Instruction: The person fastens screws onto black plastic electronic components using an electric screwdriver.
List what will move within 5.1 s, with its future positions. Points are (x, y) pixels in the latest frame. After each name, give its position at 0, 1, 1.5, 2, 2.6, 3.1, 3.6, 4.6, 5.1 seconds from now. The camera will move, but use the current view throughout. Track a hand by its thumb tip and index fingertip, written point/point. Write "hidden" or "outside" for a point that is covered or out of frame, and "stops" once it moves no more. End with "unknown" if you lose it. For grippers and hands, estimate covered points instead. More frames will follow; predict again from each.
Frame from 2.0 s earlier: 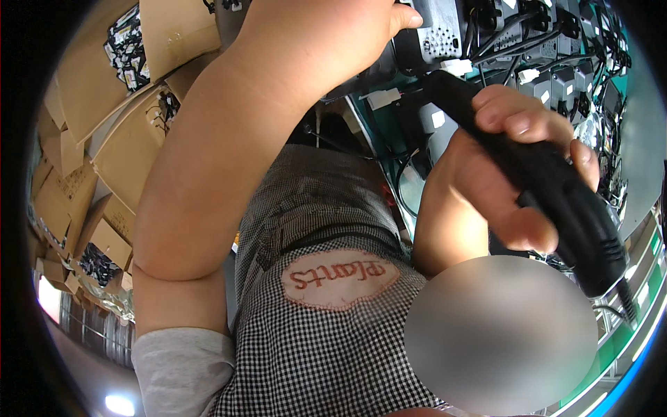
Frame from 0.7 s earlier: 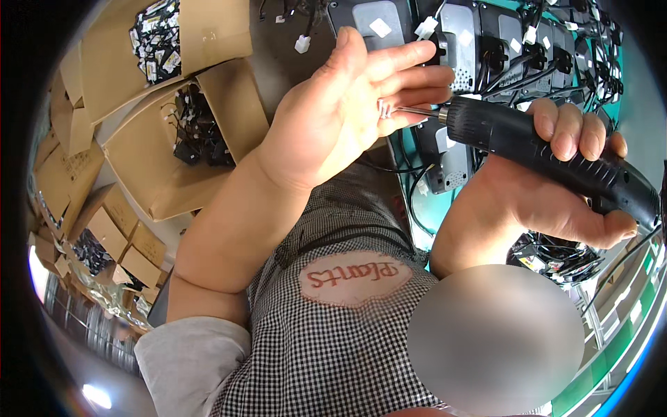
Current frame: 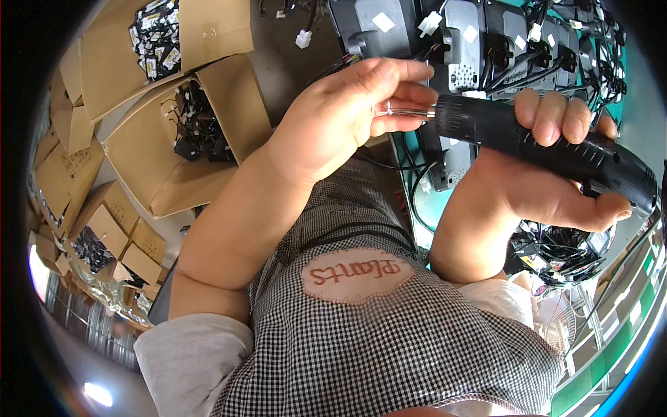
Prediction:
black electric screwdriver: (542, 144) (569, 143) (571, 47) (549, 19) (567, 42) outside (559, 34) (563, 67) (561, 39)
black plastic component with cable: (375, 36) (375, 36) (384, 46) (377, 47) (394, 60) (393, 59) (394, 59) (407, 66) (405, 66)
left hand: (379, 61)/(424, 72) (423, 96)/(422, 109) (366, 51)/(353, 29) (369, 68)/(358, 42) (390, 82)/(380, 56) (402, 92)/(390, 58) (388, 85)/(384, 61) (399, 89)/(401, 68) (395, 91)/(396, 69)
right hand: (621, 240)/(607, 133) (637, 234)/(634, 149) (643, 175)/(624, 52) (620, 109)/outside (627, 143)/(596, 23) unknown

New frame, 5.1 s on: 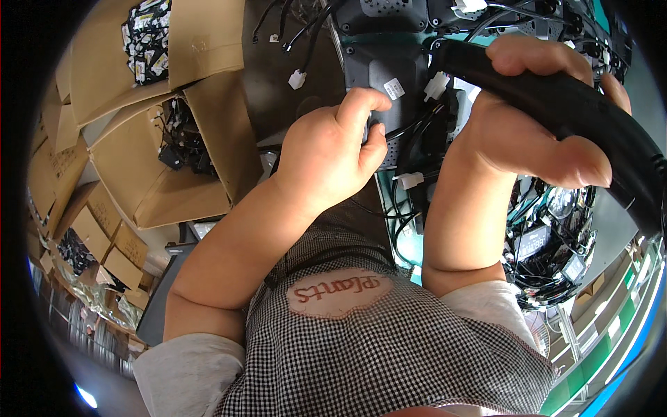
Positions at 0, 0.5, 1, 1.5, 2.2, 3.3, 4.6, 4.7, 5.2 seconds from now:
black electric screwdriver: (563, 106) (555, 122) (560, 133) (561, 137) (567, 150) (579, 118) (573, 124) (570, 129) (567, 135)
right hand: (586, 218)/(606, 65) (596, 206)/(630, 152) (586, 219)/(614, 121) (589, 217)/(614, 118) (586, 250)/(639, 222) unknown

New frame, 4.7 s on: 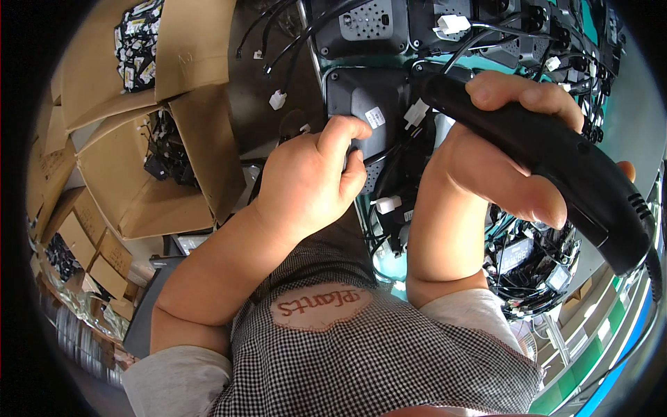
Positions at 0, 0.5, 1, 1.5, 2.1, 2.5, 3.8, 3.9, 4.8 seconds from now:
black electric screwdriver: (547, 148) (545, 153) (538, 164) (538, 171) (537, 170) (535, 176) (542, 194) (541, 193) (540, 173)
left hand: (355, 153)/(359, 134) (359, 154)/(363, 134) (359, 158)/(364, 138) (362, 161)/(366, 141) (363, 160)/(366, 141) (363, 162)/(366, 144) (367, 167)/(357, 154) (371, 168)/(358, 156) (354, 200)/(369, 127)
right hand: (567, 226)/(621, 165) (569, 235)/(617, 196) (561, 242)/(618, 211) (564, 252)/(616, 222) (556, 261)/(616, 225) (555, 265)/(614, 228) (560, 306)/(621, 256) (562, 302)/(619, 253) (574, 261)/(610, 183)

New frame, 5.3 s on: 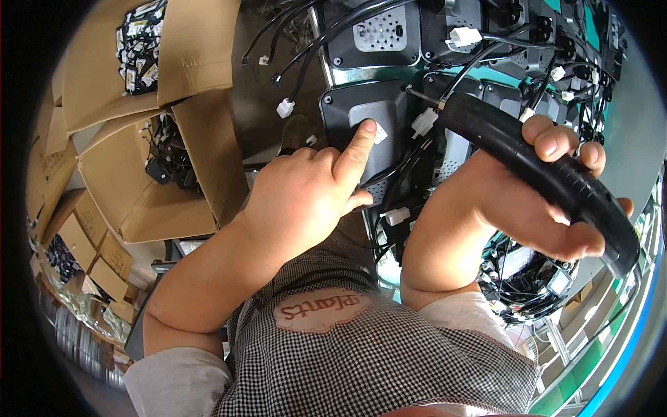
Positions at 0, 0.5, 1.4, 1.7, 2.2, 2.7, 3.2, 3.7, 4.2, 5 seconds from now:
black electric screwdriver: (544, 167) (561, 200) (567, 175) (561, 136) (551, 128) (546, 125) (547, 124) (549, 119) (554, 193) (540, 189)
black plastic component with cable: (369, 141) (374, 152) (374, 152) (363, 138) (366, 137) (364, 136) (362, 136) (368, 128) (378, 123) (378, 123)
left hand: (357, 203)/(372, 130) (392, 130)/(408, 117) (374, 165)/(343, 103) (372, 193)/(366, 120) (369, 181)/(372, 123) (367, 175)/(373, 122) (358, 162)/(374, 118) (363, 146)/(379, 107) (292, 93)/(378, 92) (363, 146)/(380, 138)
right hand: (591, 269)/(624, 223) (618, 279)/(642, 217) (616, 279)/(631, 177) (608, 244)/(606, 112) (603, 223)/(589, 101) (597, 235)/(588, 96) (580, 232)/(538, 70) (582, 197)/(544, 70) (617, 299)/(640, 220) (610, 283)/(627, 195)

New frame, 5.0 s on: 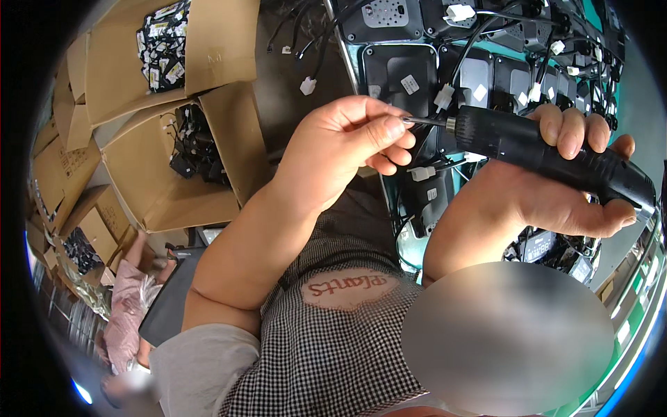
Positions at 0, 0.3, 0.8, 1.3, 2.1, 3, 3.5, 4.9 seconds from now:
black electric screwdriver: (547, 152) (551, 157) (550, 156) (544, 145) (511, 109) (501, 102) (537, 186) (529, 241)
black plastic component with cable: (400, 98) (400, 98) (400, 98) (400, 98) (404, 102) (404, 103) (403, 112) (410, 120)
left hand: (388, 121)/(403, 117) (379, 110)/(394, 106) (400, 117)/(410, 134) (388, 89)/(394, 106) (399, 116)/(372, 120) (403, 118)/(374, 127) (279, 79)/(394, 73) (390, 137)/(397, 103)
right hand: (624, 240)/(627, 150) (625, 245)/(629, 162) (626, 239)/(629, 151) (625, 248)/(636, 147) (565, 207)/(617, 89) (516, 146)/(581, 72) (610, 309)/(639, 223) (556, 315)/(588, 251)

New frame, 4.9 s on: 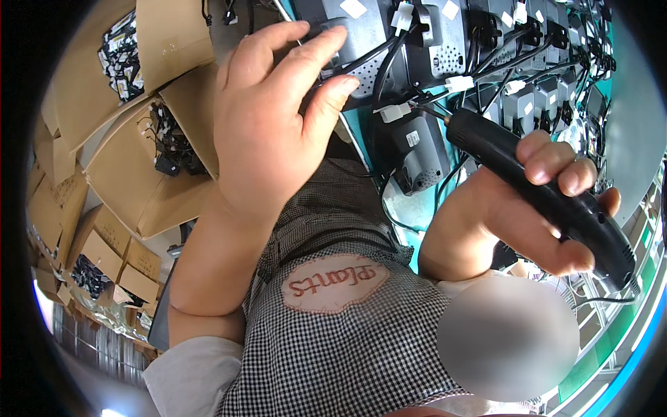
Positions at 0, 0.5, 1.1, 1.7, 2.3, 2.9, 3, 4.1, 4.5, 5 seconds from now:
black electric screwdriver: (540, 190) (522, 169) (530, 198) (566, 341) (545, 337) (554, 296) (553, 294) (554, 304) (573, 332) (594, 302)
black plastic component with cable: (352, 47) (356, 56) (342, 44) (367, 39) (356, 46) stops
left hand: (339, 77)/(337, 35) (354, 70)/(358, 29) (343, 70)/(348, 33) (426, 94)/(455, 50) (581, 196)/(591, 184) (545, 145)/(557, 140) (544, 143)/(556, 140) (585, 180)/(581, 177) (555, 200)/(545, 198) (525, 231)/(503, 237)
right hand: (580, 289)/(618, 204) (551, 266)/(599, 178) (509, 250)/(566, 172) (547, 374)/(588, 341) (535, 353)/(557, 328) (553, 298)/(559, 269) (553, 298)/(559, 269) (549, 316)/(559, 289) (567, 348)/(583, 318) (596, 339)/(628, 293)

